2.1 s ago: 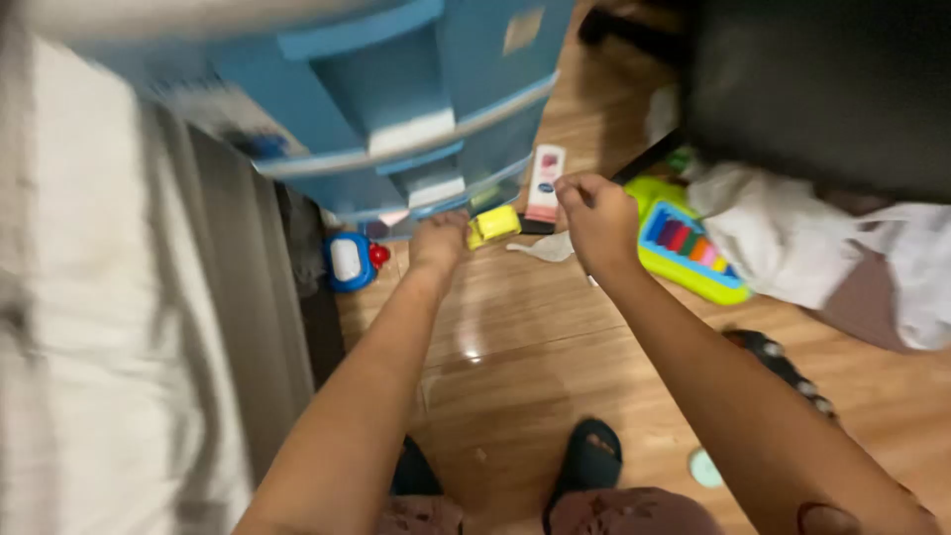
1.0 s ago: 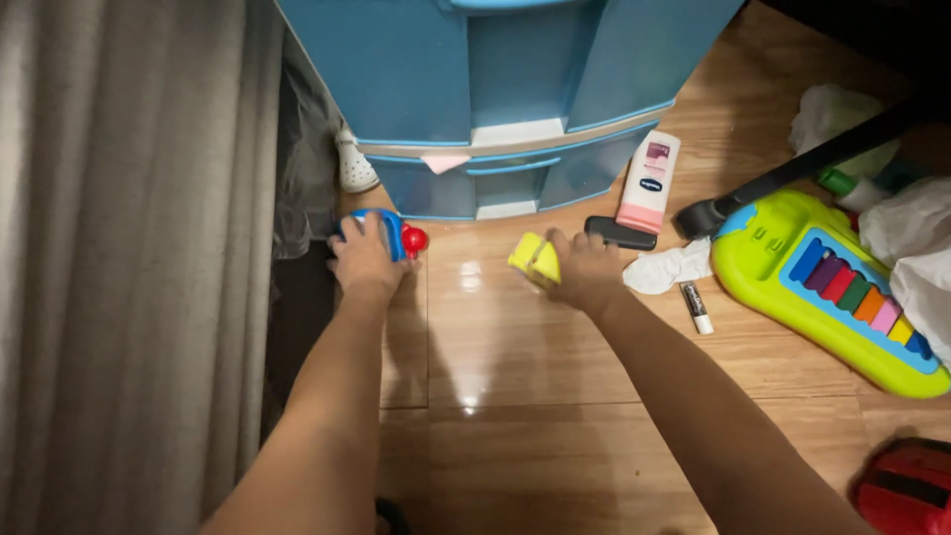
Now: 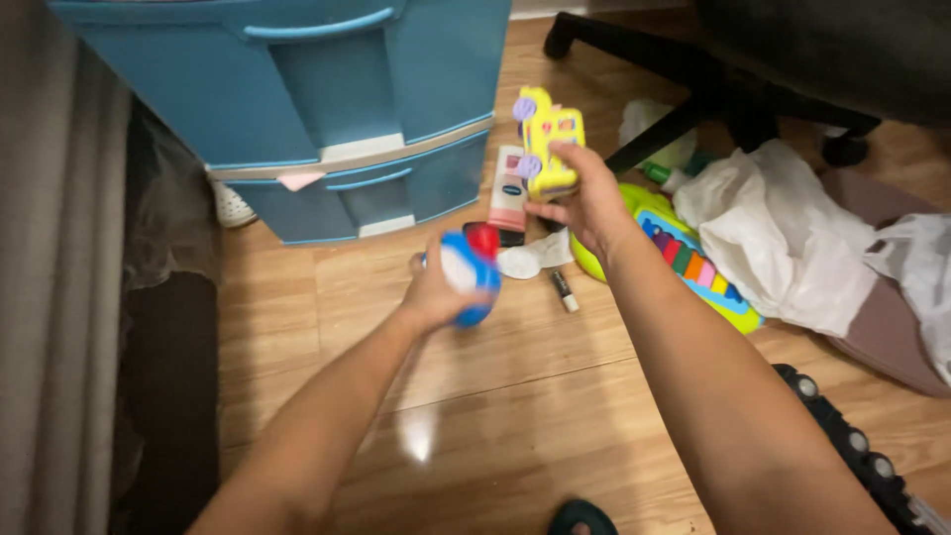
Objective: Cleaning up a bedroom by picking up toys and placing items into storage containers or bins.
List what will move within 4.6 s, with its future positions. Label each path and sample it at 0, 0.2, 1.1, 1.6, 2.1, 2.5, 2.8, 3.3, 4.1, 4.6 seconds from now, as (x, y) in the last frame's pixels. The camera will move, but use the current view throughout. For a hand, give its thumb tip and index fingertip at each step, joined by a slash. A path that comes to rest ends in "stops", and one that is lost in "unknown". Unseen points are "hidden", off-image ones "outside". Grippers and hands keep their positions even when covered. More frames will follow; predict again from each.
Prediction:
blue toy with red head: (470, 273) (545, 179) hidden hidden hidden hidden hidden hidden hidden hidden
yellow toy bus: (548, 143) (628, 67) hidden hidden hidden hidden hidden hidden hidden hidden
left hand: (489, 298)/(434, 228) (528, 181)/(519, 165) unknown
right hand: (559, 145)/(546, 141) (648, 81)/(613, 73) unknown

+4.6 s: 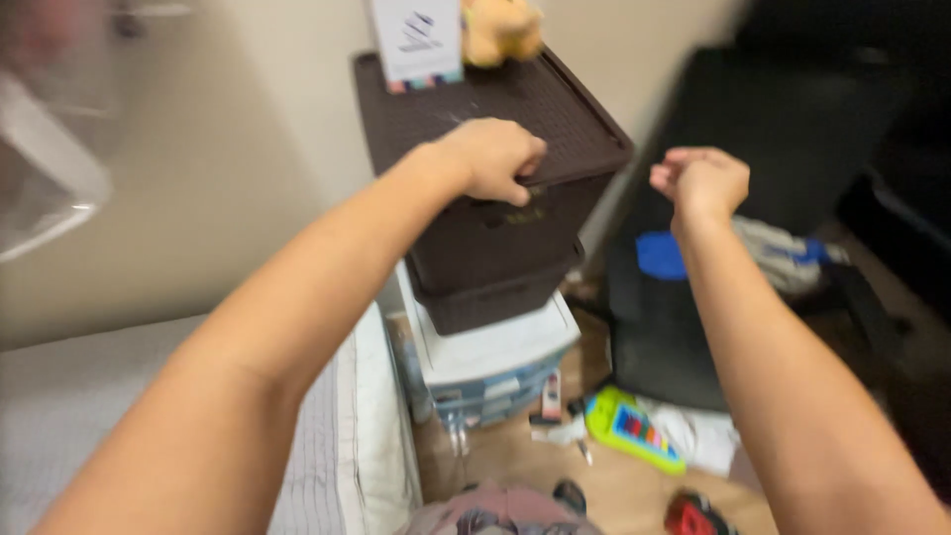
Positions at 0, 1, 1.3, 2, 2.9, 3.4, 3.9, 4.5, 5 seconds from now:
white and pink lotion bottle: (551, 394) (551, 394) (551, 394) (551, 394) (551, 394) (515, 306) (522, 326) (504, 382) (525, 369)
small black and white tube: (584, 450) (584, 450) hidden hidden (554, 349) (541, 333) (554, 328) (567, 345) (584, 341)
left hand: (518, 199)/(517, 173) (693, 390)/(694, 368) (673, 388)/(674, 370) (600, 358)/(603, 354) (535, 372)/(541, 365) (520, 334)/(519, 311) (524, 348)/(532, 339) (503, 373)/(506, 374) (522, 384)/(532, 382)
right hand: (688, 164)/(670, 155) (764, 383)/(754, 375) (746, 390)/(737, 383) (626, 355)/(622, 352) (547, 368)/(546, 367) (540, 337)/(541, 332) (552, 331)/(554, 331) (567, 355)/(569, 357) (588, 354)/(589, 353)

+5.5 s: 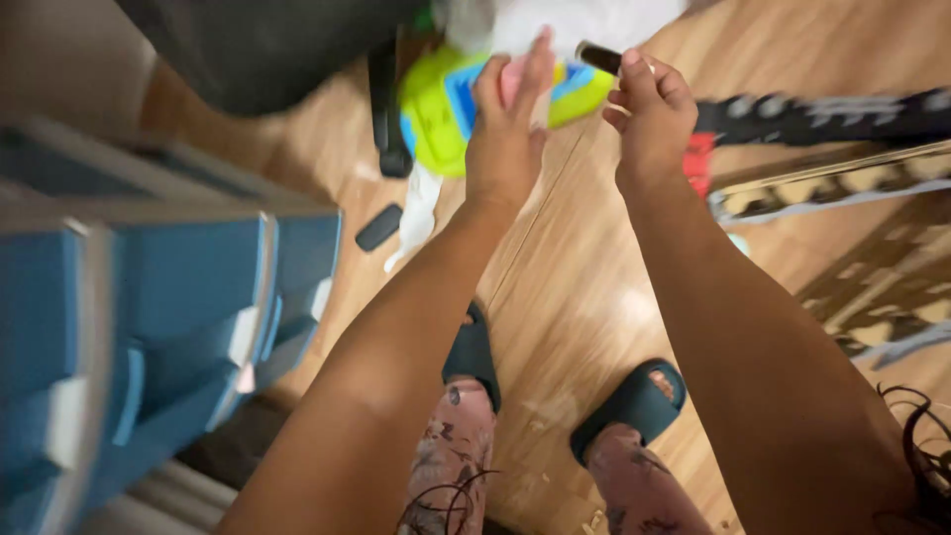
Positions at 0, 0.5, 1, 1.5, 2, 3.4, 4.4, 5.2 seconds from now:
left hand: (541, 138)/(542, 42) outside unknown
right hand: (635, 54)/(631, 63) outside unknown

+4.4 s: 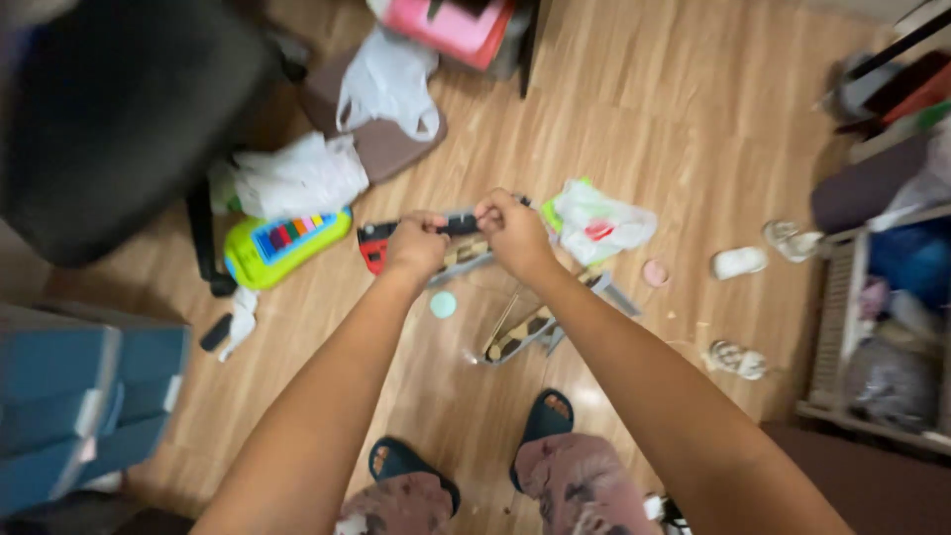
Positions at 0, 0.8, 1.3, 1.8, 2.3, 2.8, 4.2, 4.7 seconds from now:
mint green disc: (443, 305) (443, 305) (496, 280) (579, 265) (575, 258) (522, 245) (224, 176) hidden
pink disc: (654, 273) (654, 273) (654, 273) (618, 255) (586, 239) (557, 224) (103, 125) hidden
left hand: (440, 234)/(439, 220) (473, 316)/(470, 288) (500, 271)/(494, 259) (577, 247)/(577, 237) (568, 235)/(571, 234) (509, 219)/(511, 216) (216, 124)/(286, 123) unknown
right hand: (495, 222)/(483, 210) (482, 263)/(474, 268) (495, 261)/(489, 260) (651, 271)/(654, 263) (645, 284)/(657, 279) (564, 214)/(564, 197) (229, 93)/(237, 79) unknown

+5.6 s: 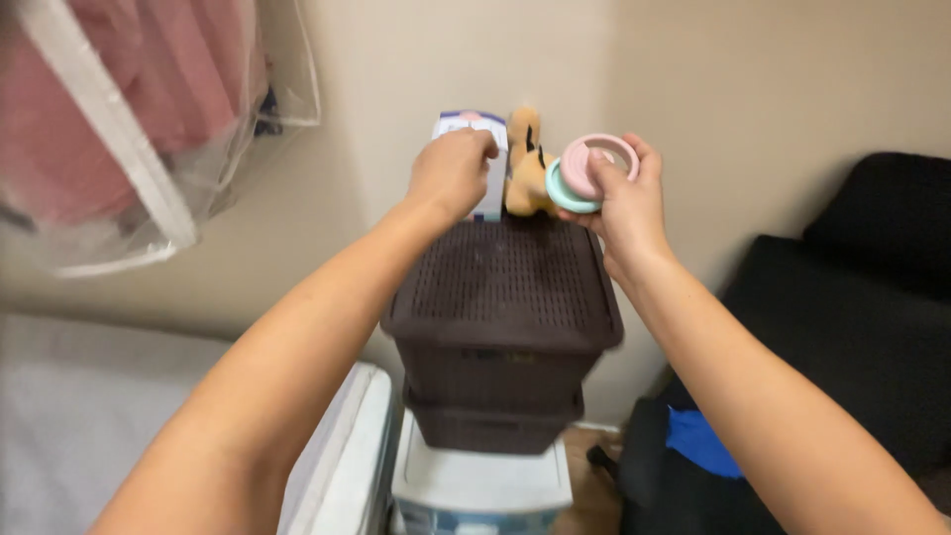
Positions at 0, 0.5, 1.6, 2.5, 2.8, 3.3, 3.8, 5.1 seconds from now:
mint green disc: (566, 189) (543, 181) (503, 148) (516, 184) (521, 199) hidden hidden hidden
pink disc: (599, 165) (568, 154) (527, 121) (478, 158) (505, 195) hidden hidden hidden
white cardboard box with star logo: (473, 166) (480, 216) (486, 217) (477, 198) (503, 235) (496, 221) (497, 218) (518, 232)
left hand: (481, 159)/(491, 154) (465, 217)/(491, 125) (528, 211)/(514, 187) (452, 220)/(474, 132) (500, 183)/(502, 164) (532, 198)/(518, 169) (514, 169)/(511, 176) (539, 220)/(548, 219)
right hand: (598, 154)/(623, 136) (565, 143)/(585, 119) (512, 116)/(534, 91) (473, 179)/(465, 139) (521, 146)/(515, 139) (515, 169)/(536, 127) (510, 176)/(537, 128) (578, 167)/(584, 200)

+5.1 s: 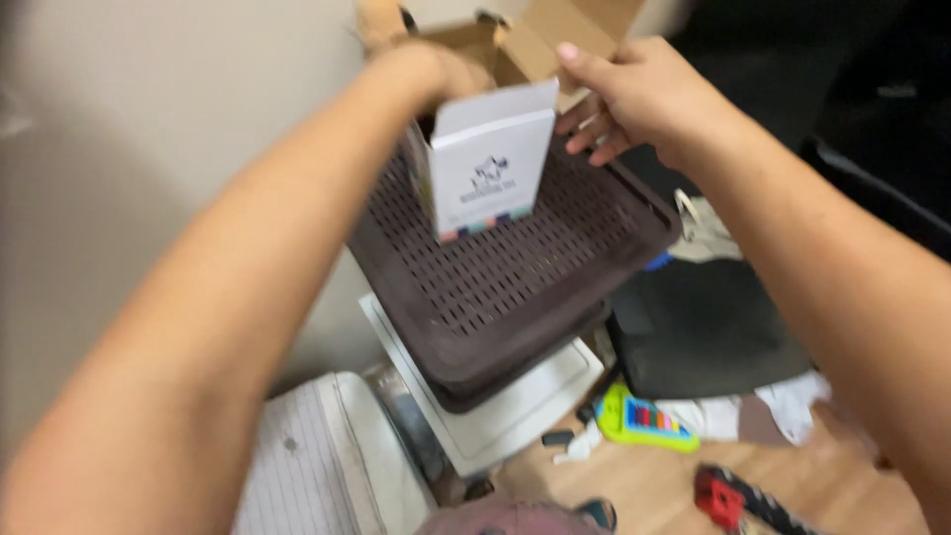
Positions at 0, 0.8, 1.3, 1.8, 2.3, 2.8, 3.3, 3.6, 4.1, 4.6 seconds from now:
white cardboard box with star logo: (483, 156) (362, 153) hidden hidden hidden hidden hidden hidden hidden hidden
right hand: (567, 50)/(565, 90) (785, 231)/(759, 223) outside outside unknown

